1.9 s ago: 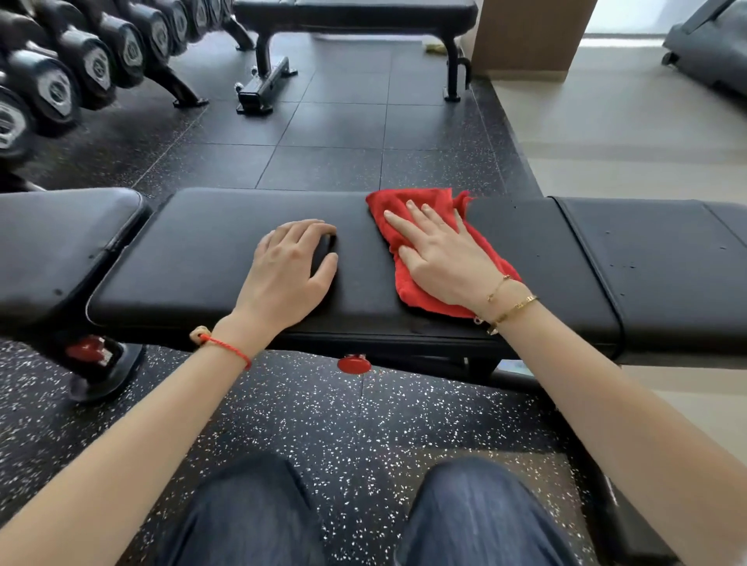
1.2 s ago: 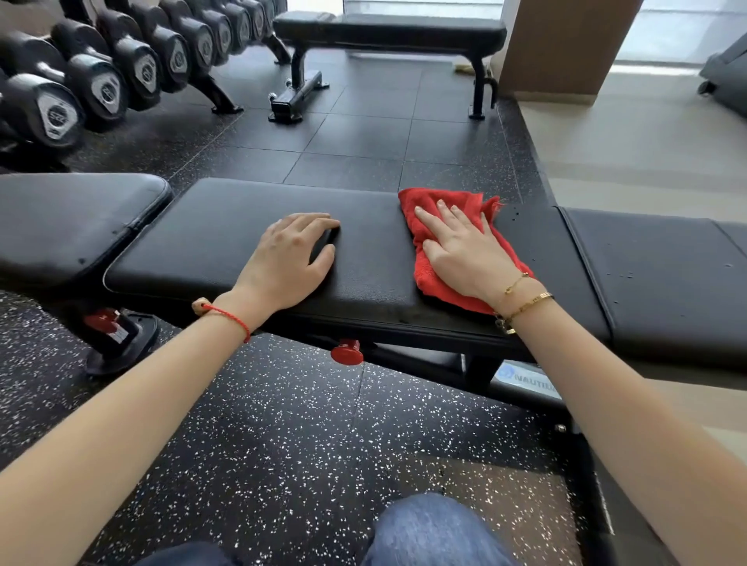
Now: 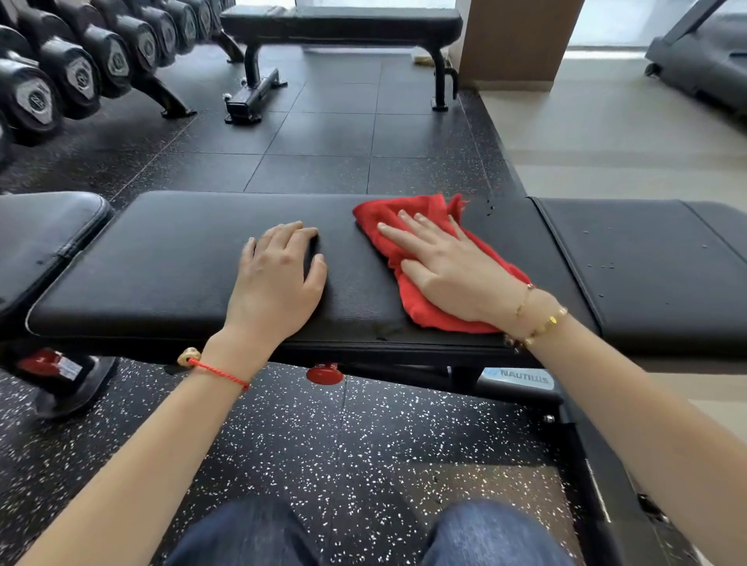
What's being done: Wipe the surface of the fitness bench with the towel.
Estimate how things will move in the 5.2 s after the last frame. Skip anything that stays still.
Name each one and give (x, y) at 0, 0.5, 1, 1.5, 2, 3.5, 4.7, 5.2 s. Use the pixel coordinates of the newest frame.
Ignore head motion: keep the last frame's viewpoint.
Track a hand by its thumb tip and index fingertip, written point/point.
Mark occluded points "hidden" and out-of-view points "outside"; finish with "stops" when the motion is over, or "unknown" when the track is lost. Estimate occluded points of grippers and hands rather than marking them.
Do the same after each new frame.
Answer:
red towel: (434, 259) (445, 250) (504, 244) (496, 224) (417, 278) (456, 296) (508, 247) (576, 237)
left hand: (315, 256)/(311, 231) (318, 258)/(311, 230) (318, 258)/(312, 230) (318, 257)/(310, 229) (316, 258)/(311, 231) (313, 257)/(312, 230) (445, 257)/(433, 220) (491, 264)/(474, 230)
right hand: (406, 259)/(382, 219) (415, 245)/(396, 206) (477, 235)/(462, 199) (474, 213)/(461, 183) (375, 269)/(372, 221) (427, 287)/(405, 243) (488, 242)/(467, 204) (553, 231)/(539, 194)

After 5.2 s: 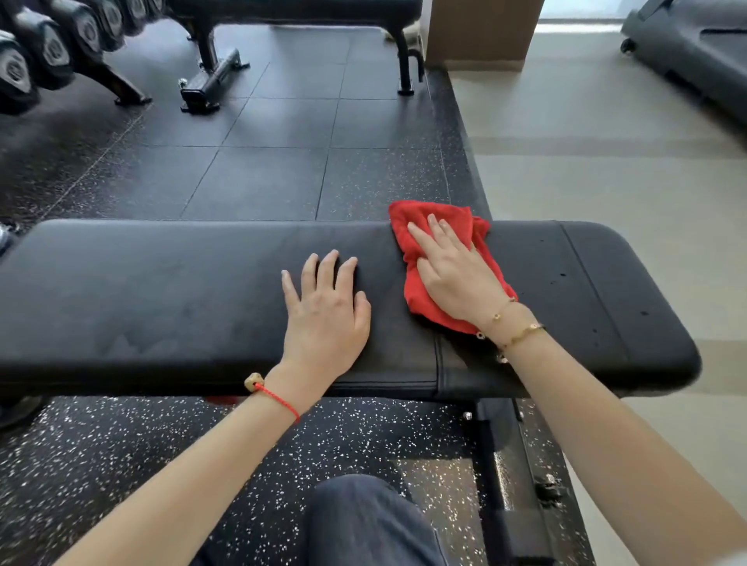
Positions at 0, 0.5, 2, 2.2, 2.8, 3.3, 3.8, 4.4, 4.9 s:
red towel: (446, 264) (464, 284) (492, 296) (503, 323) (488, 328) (481, 327) (451, 331) (461, 321) (493, 292)
left hand: (358, 294)/(349, 259) (358, 294)/(349, 259) (382, 288)/(378, 271) (393, 294)/(391, 274) (386, 302)/(391, 272) (373, 298)/(379, 266) (336, 296)/(335, 267) (338, 296)/(334, 267) (402, 293)/(398, 267)
right hand: (423, 258)/(415, 221) (439, 279)/(430, 236) (463, 290)/(455, 248) (480, 318)/(465, 273) (463, 331)/(434, 290) (456, 326)/(425, 290) (427, 341)/(394, 303) (437, 321)/(413, 279) (472, 287)/(455, 246)

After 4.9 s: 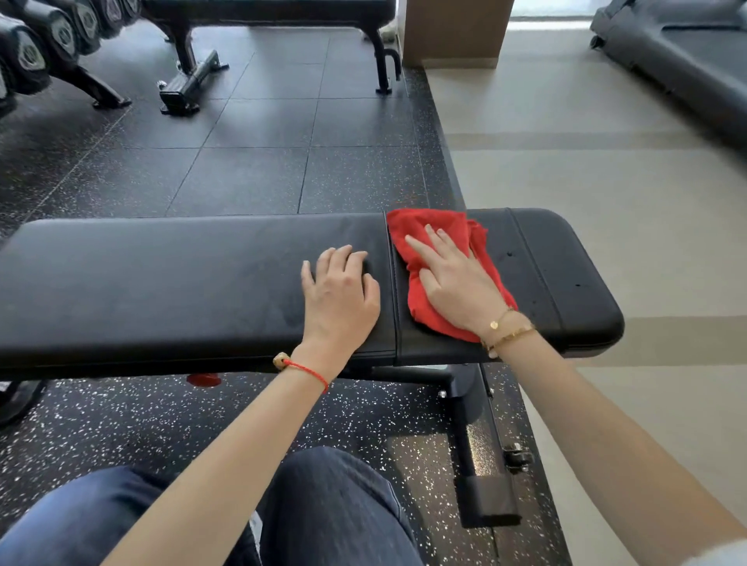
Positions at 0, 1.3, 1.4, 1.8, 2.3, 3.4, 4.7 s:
red towel: (446, 272) (573, 309) (572, 296) (501, 247) (568, 303) (459, 258) (549, 250)
left hand: (364, 275)/(362, 253) (390, 281)/(383, 255) stops
right hand: (428, 268)/(412, 232) (557, 294)/(556, 256) (554, 277)/(552, 243) (476, 240)/(470, 211) (548, 287)/(549, 250) (445, 251)/(431, 219) (539, 240)/(533, 213)

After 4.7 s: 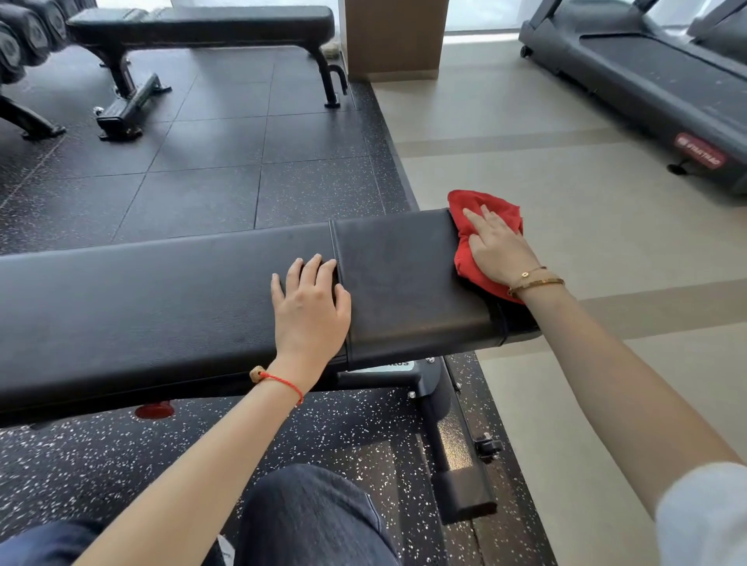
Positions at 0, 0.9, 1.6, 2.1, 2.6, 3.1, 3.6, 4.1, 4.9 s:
red towel: (487, 243) (390, 280) (339, 285) (353, 297) (436, 251) (486, 244) (319, 279) (249, 293) (242, 281)
left hand: (337, 287)/(329, 261) (269, 296)/(266, 273) (233, 307)/(228, 280) (234, 305)/(229, 280) (234, 308)/(229, 280) (235, 307)/(229, 281) (231, 308)/(224, 281) (137, 309)/(130, 286) (140, 307)/(131, 283)
right hand: (476, 234)/(469, 209) (364, 286)/(345, 251) (320, 286)/(297, 253) (330, 301)/(309, 266) (417, 248)/(411, 217) (469, 235)/(464, 207) (290, 283)/(270, 248) (223, 303)/(192, 271) (230, 270)/(245, 224)

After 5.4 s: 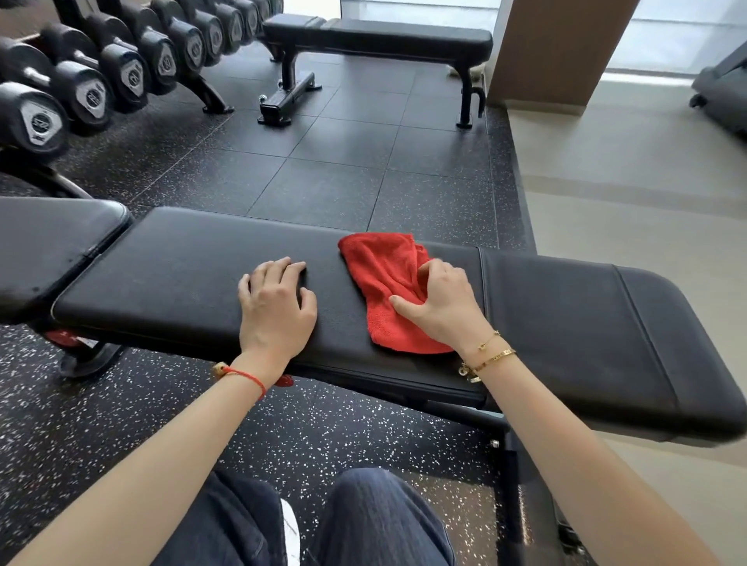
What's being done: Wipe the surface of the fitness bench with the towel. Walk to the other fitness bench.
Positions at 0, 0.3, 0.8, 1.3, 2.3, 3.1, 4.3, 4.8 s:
red towel: (397, 291) (398, 294) (363, 238) hidden hidden hidden outside outside
left hand: (301, 290)/(298, 266) (302, 291)/(303, 269) (232, 263)/(252, 234) unknown
right hand: (390, 297)/(418, 276) (386, 296)/(405, 259) (365, 253)/(367, 208) unknown

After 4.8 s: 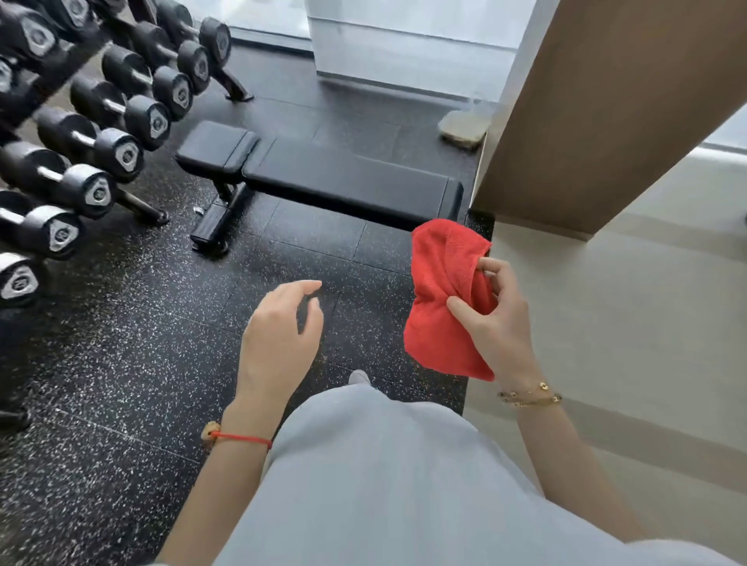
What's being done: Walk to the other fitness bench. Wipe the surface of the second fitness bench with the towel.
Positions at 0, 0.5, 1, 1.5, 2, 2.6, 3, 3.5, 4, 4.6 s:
red towel: (449, 298) (416, 181) (422, 101) (410, 134) (414, 185) (429, 196) (414, 197) (413, 198) (413, 199) (439, 201)
left hand: (310, 303)/(317, 285) (323, 171)/(329, 162) (359, 91)/(363, 82) (372, 135)/(377, 128) (377, 181)/(380, 174) (378, 190)/(380, 180) stops
right hand: (450, 300)/(468, 269) (415, 183)/(431, 159) (421, 104)/(433, 86) (409, 136)/(417, 125) (419, 191)/(429, 179) (416, 202)/(420, 186) (402, 202)/(403, 187) (399, 204)/(402, 187) (402, 203)/(404, 188) (429, 204)/(434, 190)

